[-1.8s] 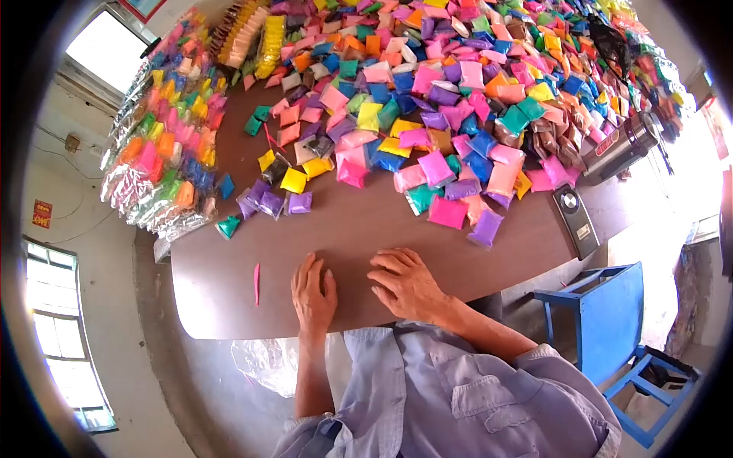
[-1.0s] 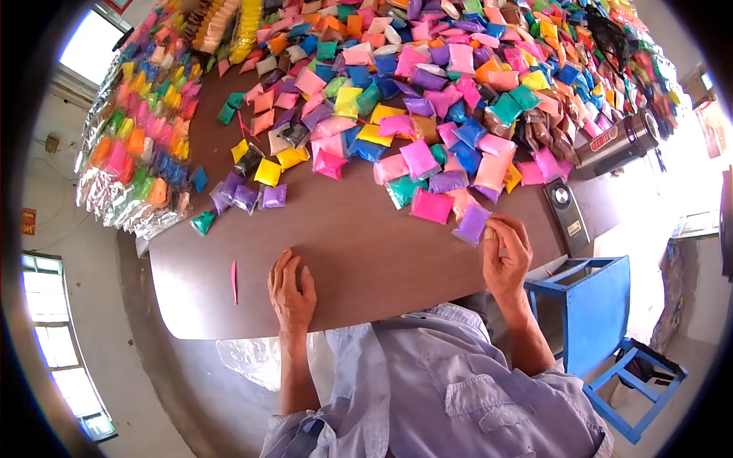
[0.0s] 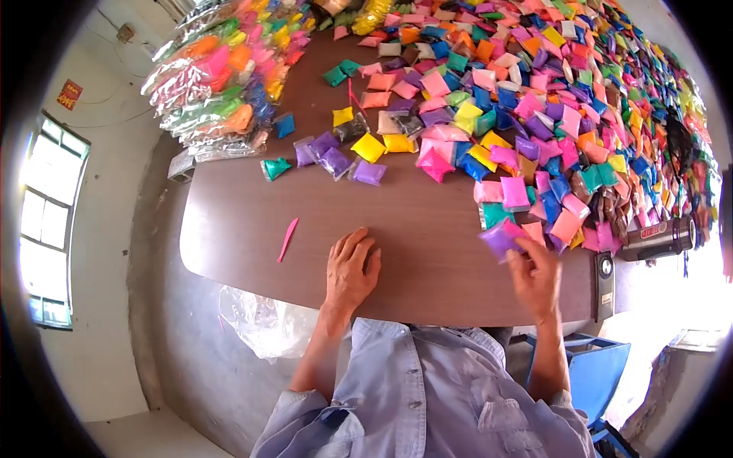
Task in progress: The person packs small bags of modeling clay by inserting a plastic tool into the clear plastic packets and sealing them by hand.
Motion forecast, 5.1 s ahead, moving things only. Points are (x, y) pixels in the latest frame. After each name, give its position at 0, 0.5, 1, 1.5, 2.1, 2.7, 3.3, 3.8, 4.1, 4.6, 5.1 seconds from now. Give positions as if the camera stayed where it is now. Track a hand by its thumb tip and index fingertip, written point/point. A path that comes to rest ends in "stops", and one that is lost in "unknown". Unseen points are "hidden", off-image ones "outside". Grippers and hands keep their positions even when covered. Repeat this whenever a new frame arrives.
purple clay packet: (500, 240) (422, 268) (412, 254) (379, 195) (411, 204) (524, 274) (561, 270) stops
purple clay packet: (369, 173) (369, 173) (369, 173) (369, 173) (417, 183) (528, 269) (574, 259) stops
purple clay packet: (336, 163) (336, 163) (336, 163) (336, 163) (336, 163) (336, 163) (336, 163) (336, 163) (336, 163) (346, 168) (399, 240)
left hand: (375, 253)/(371, 240) (414, 276)/(410, 251) (399, 257)/(397, 244) (372, 199)/(362, 189) (417, 199)/(407, 180) (539, 285)/(534, 264) (536, 286)/(543, 273) (489, 247)/(491, 237) (387, 198)/(380, 189) (354, 176)/(338, 159) (375, 226)/(390, 234)
right hand: (513, 255)/(518, 244) (434, 271)/(433, 264) (421, 269)/(421, 248) (425, 256)/(425, 245) (441, 264)/(441, 256) (559, 286)/(567, 276) (563, 284)/(577, 273) (563, 295)/(573, 285) (496, 289)/(501, 278) (498, 282)/(500, 272) (477, 272)/(480, 257)

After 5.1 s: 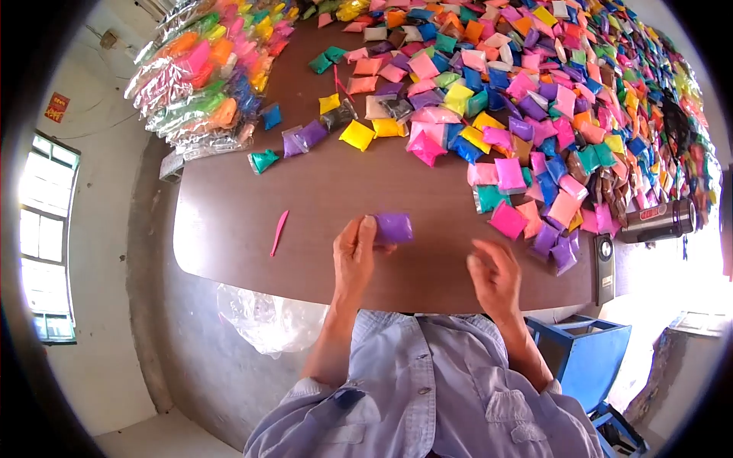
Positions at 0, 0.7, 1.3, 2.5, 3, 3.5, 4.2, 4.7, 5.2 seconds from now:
purple clay packet: (392, 228) (409, 229) (424, 232) (390, 192) (394, 204) (401, 199) (398, 205) (400, 200) (400, 195)
left hand: (365, 214)/(382, 222) (412, 238)/(412, 233) (430, 244)/(427, 248) (383, 205)/(381, 203) (384, 200)/(389, 207) (404, 204)/(405, 209) (391, 203)/(386, 221) (401, 208)/(398, 213) (404, 210)/(399, 216)
right hand: (474, 258)/(477, 242) (432, 235)/(433, 225) (443, 230)/(437, 233) (415, 197)/(413, 198) (408, 203)/(410, 204) (415, 194)/(412, 195) (409, 202)/(414, 209) (412, 198)/(410, 201) (416, 194)/(409, 195)

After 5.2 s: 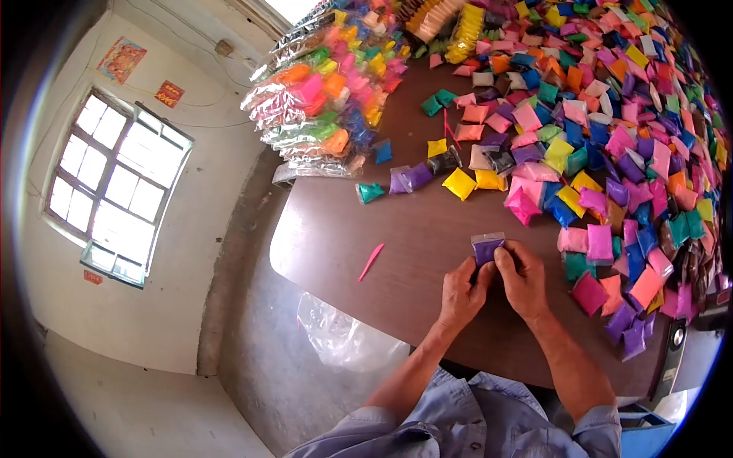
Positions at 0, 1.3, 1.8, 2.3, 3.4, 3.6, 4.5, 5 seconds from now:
purple clay packet: (488, 250) (485, 264) (485, 267) (517, 233) (513, 243) (511, 247) (518, 236) (517, 234)
left hand: (489, 266)/(483, 270) (480, 261)/(482, 265) (480, 259)/(482, 262) (510, 233)/(504, 234) (510, 233)/(510, 235) (510, 231)/(512, 235) (518, 240)/(512, 242) (518, 249)/(511, 242)
right hand: (501, 252)/(496, 252) (493, 258)/(491, 255) (492, 259)/(491, 254) (524, 235)/(523, 228) (520, 239)/(519, 236) (520, 237)/(519, 235) (526, 235)/(525, 231) (526, 231)/(521, 231)

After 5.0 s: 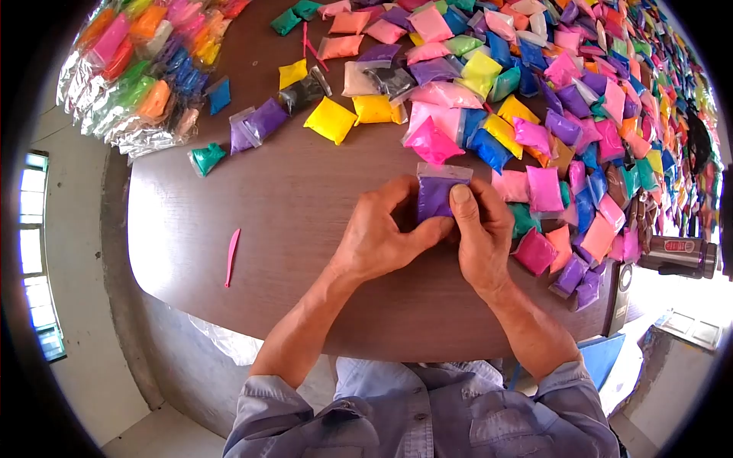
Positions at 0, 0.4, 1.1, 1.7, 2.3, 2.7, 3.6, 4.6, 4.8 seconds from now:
purple clay packet: (439, 192) (434, 190) (432, 199) (429, 209) (434, 203) (439, 202) (433, 202) (423, 221) (425, 224)
left hand: (443, 216)/(428, 204) (438, 214)/(426, 199) (427, 202)/(415, 207) (423, 200)/(418, 197) (429, 210)/(416, 209) (438, 221)/(425, 214) (431, 215)/(423, 204) (418, 193)/(420, 190) (418, 193)/(417, 189)
right hand: (455, 190)/(444, 187) (449, 194)/(441, 184) (443, 201)/(439, 192) (441, 203)/(439, 192) (453, 194)/(448, 185) (458, 189)/(454, 182) (446, 202)/(443, 193) (436, 200)/(432, 195) (442, 196)/(438, 192)

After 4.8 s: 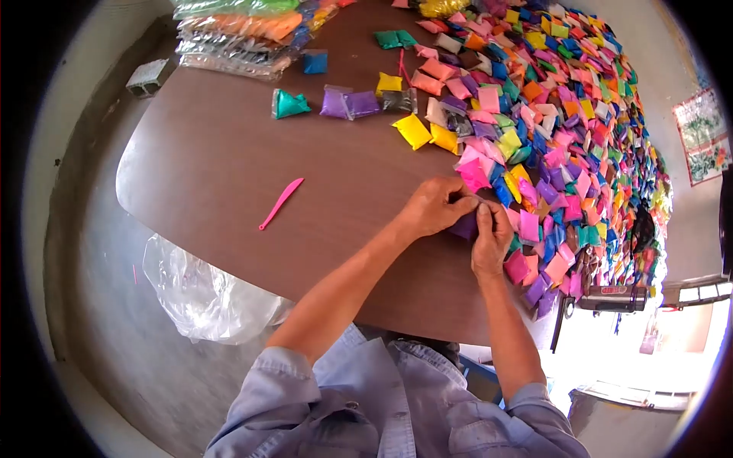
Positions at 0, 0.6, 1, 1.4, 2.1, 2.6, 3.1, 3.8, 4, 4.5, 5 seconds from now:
purple clay packet: (465, 222) (476, 206) (473, 206) (466, 207) (461, 224) (395, 211) (409, 229) (423, 240) (419, 239) stops
pink plastic clay knife: (281, 203) (281, 203) (281, 203) (281, 203) (281, 203) (281, 203) (281, 203) (281, 203) (283, 197) (371, 238) (369, 213)
left hand: (472, 199)/(467, 198) (474, 207)/(465, 201) (467, 215)/(461, 208) (458, 210)/(453, 204) (455, 217)/(453, 211) (399, 205)/(388, 201) (401, 252)/(404, 228) (376, 252)/(377, 230) (292, 205)/(281, 191) (372, 245)/(373, 241) (379, 222)/(375, 220)
right hand: (482, 207)/(477, 204) (482, 212)/(481, 206) (486, 206)/(478, 206) (487, 214)/(480, 214) (478, 218)/(472, 214) (475, 216)/(468, 218) (467, 222)/(464, 222) (425, 274)/(429, 256) (421, 272)/(423, 255) (430, 265)/(423, 255) (429, 265)/(419, 254)

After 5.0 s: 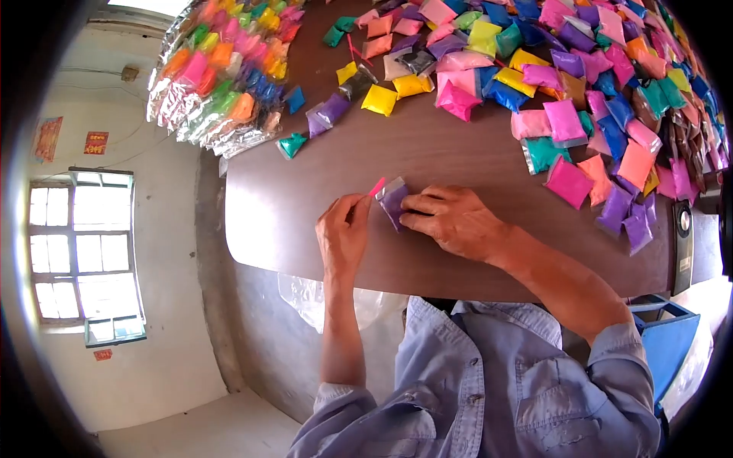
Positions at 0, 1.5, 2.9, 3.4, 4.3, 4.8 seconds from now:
purple clay packet: (395, 203) (396, 204) (395, 211) (395, 211) (395, 207) (373, 210)
pink plastic clay knife: (370, 195) (370, 203) (382, 222) (383, 224) (396, 212) (354, 218)
left hand: (366, 203)/(366, 201) (361, 210)/(360, 212) (376, 228)/(376, 229) (376, 230)/(376, 232) (384, 221)/(384, 221) (351, 227)/(351, 229)

